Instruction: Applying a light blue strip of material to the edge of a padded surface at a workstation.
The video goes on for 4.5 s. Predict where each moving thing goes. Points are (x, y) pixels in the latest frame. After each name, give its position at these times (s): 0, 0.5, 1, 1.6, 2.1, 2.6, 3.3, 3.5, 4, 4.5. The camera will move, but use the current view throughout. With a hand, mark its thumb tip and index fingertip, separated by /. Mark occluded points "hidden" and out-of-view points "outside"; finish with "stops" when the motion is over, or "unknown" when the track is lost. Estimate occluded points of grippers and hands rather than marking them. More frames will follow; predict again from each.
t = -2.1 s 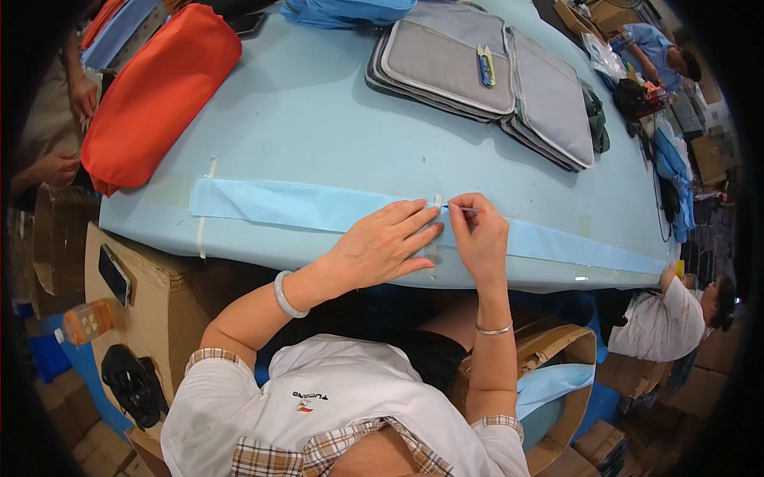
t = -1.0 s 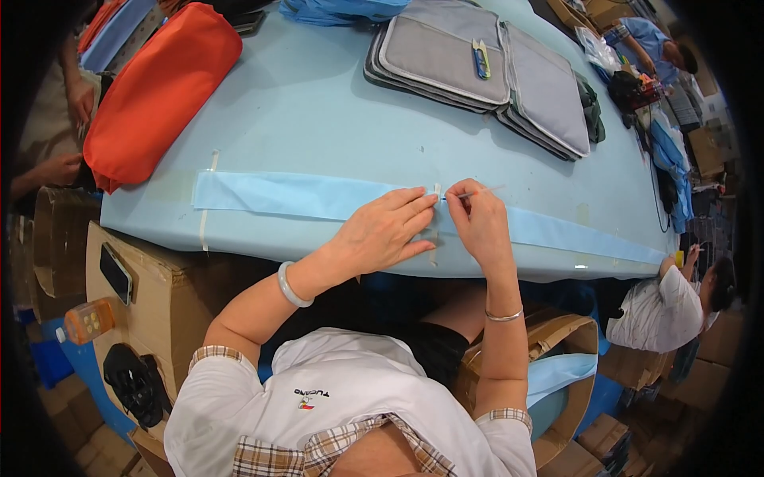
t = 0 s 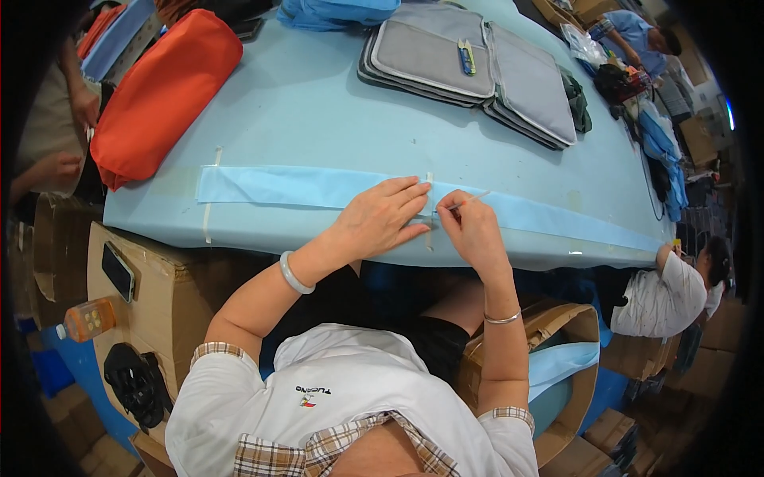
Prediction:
thin blue-tipped marking pen: (462, 204) (459, 210) (471, 185) (464, 203) (464, 204) (463, 204) (465, 184) (464, 176) stops
right hand: (441, 208)/(446, 208) (441, 212)/(447, 210) (449, 186)/(452, 187) (445, 204)/(447, 203) (443, 207)/(447, 206) (441, 208)/(445, 207) (447, 182)/(450, 183) (443, 177)/(448, 178) stops

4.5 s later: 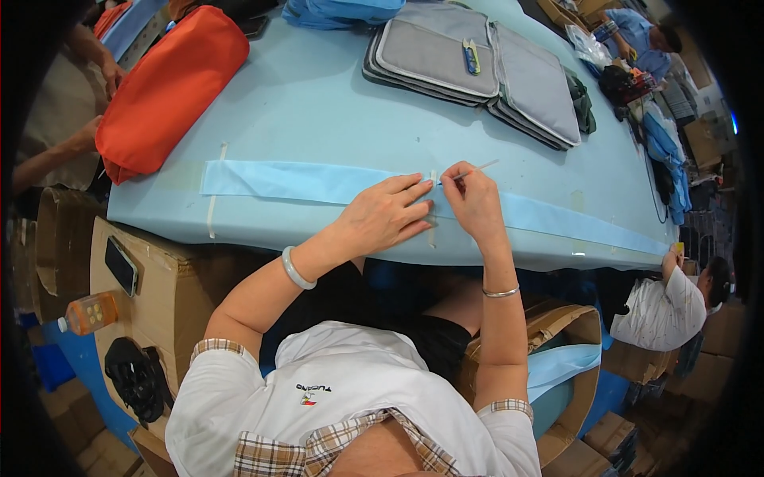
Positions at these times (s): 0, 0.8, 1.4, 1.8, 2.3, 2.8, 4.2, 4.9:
thin blue-tipped marking pen: (467, 173) (622, 262) (622, 233) (624, 234) (623, 238) (621, 233) stops
right hand: (446, 178)/(449, 178) (610, 245)/(607, 244) (621, 227)/(617, 228) (621, 226)/(616, 226) (621, 230)/(615, 231) (616, 225)/(612, 228) (612, 224)/(610, 226) (611, 232)/(611, 234)

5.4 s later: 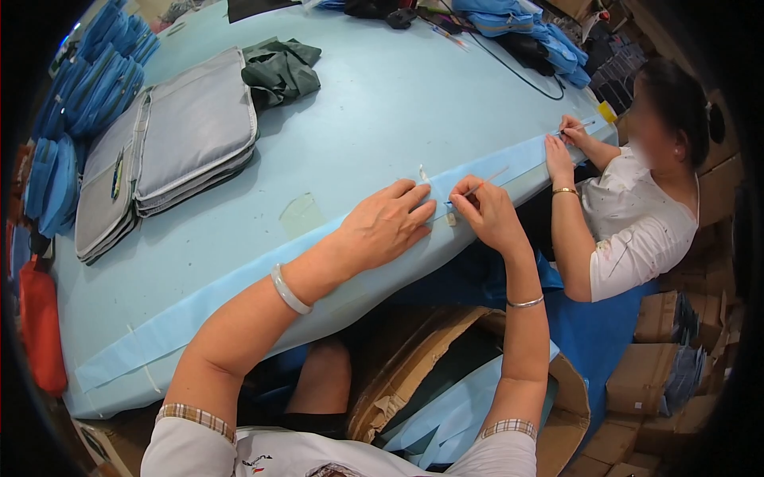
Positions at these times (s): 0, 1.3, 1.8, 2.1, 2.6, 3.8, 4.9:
thin blue-tipped marking pen: hidden (464, 171) (457, 170) (457, 171) (463, 177) (477, 200) (451, 207)

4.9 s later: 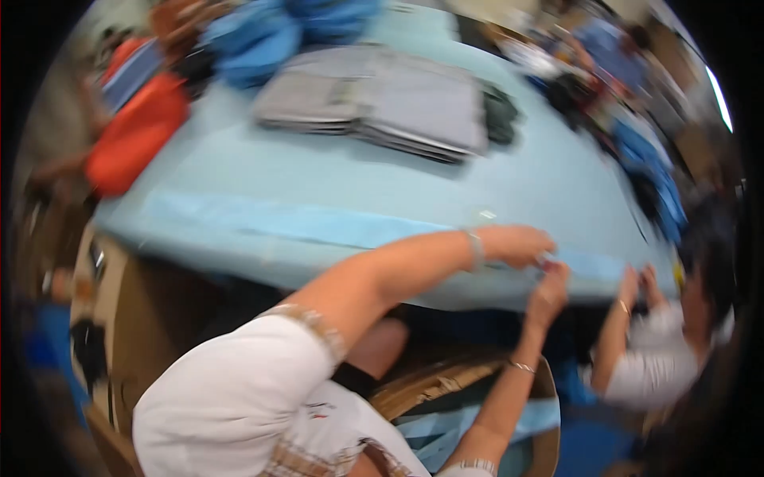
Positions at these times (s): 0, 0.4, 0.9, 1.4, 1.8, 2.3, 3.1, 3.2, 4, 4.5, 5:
light blue fabric strip: (400, 230) (400, 230) (383, 204) (434, 224) (433, 229) (435, 229) (435, 228) (435, 228) (436, 227) (433, 225) (447, 271)
thin blue-tipped marking pen: (549, 265) (540, 265) (529, 266) (518, 267) (514, 268) (516, 267) (517, 266) (518, 265) (526, 265) (524, 266) (589, 343)
left hand: (532, 262)/(540, 255) (320, 216)/(331, 182) (239, 207)/(235, 187) (216, 205)/(210, 201) (214, 199)/(209, 199) (217, 198)/(212, 199) (218, 199)/(214, 201) (218, 200)/(214, 201) (218, 200)/(212, 203) (188, 193)/(182, 194) (162, 224)/(154, 224)
right hand: (554, 265)/(544, 263) (547, 247)/(545, 243) (543, 247)/(548, 247) (521, 248)/(533, 251) (515, 249)/(531, 251) (516, 248)/(532, 251) (516, 247)/(531, 251) (517, 246)/(532, 250) (523, 245)/(534, 250) (527, 257)/(535, 246) (598, 301)/(603, 306)

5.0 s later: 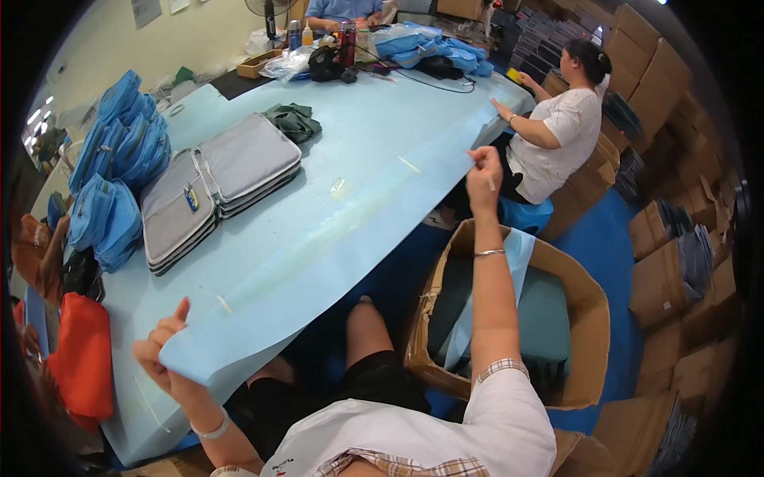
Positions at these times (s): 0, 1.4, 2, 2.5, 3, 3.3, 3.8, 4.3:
light blue fabric strip: (364, 238) (544, 342) (519, 262) (517, 271) (509, 300) (519, 310) (520, 295) (498, 317)
thin blue-tipped marking pen: (489, 181) hidden hidden hidden hidden (538, 410) (550, 395) (517, 390)
left hand: (175, 344)/(168, 355) (429, 307)/(419, 285) (532, 187)/(540, 172) (529, 170)/(543, 157) (521, 231)/(528, 224) (532, 245)/(536, 237) (488, 340)/(518, 345) (466, 353)/(472, 357)
right hand: (468, 156)/(473, 155) (683, 349)/(686, 349) (527, 367)/(530, 361) (534, 396)/(539, 390) (531, 400)/(535, 393) (530, 405)/(531, 397) (530, 392)/(542, 389) (515, 381)/(520, 373)

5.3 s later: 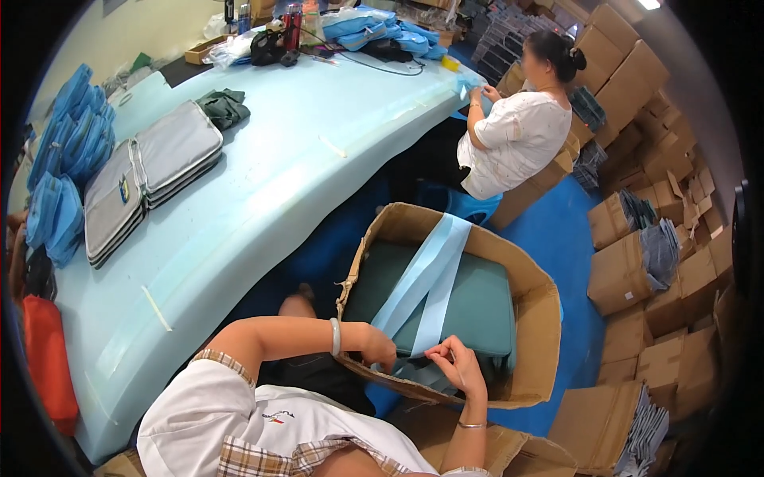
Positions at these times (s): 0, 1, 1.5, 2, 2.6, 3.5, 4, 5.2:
thin blue-tipped marking pen: (457, 371) (440, 355) (441, 341) (363, 329) (321, 340) (308, 335) stops
left hand: (363, 366)/(386, 373) (392, 356)/(401, 358) (385, 356)/(399, 351) outside outside (270, 363)/(272, 359) stops
right hand: (433, 353)/(444, 354) (414, 334)/(423, 336) (413, 316)/(425, 321) (333, 316)/(346, 318) (291, 327)/(301, 328) (298, 329)/(300, 324) (299, 330)/(303, 327) (301, 330)/(305, 329)

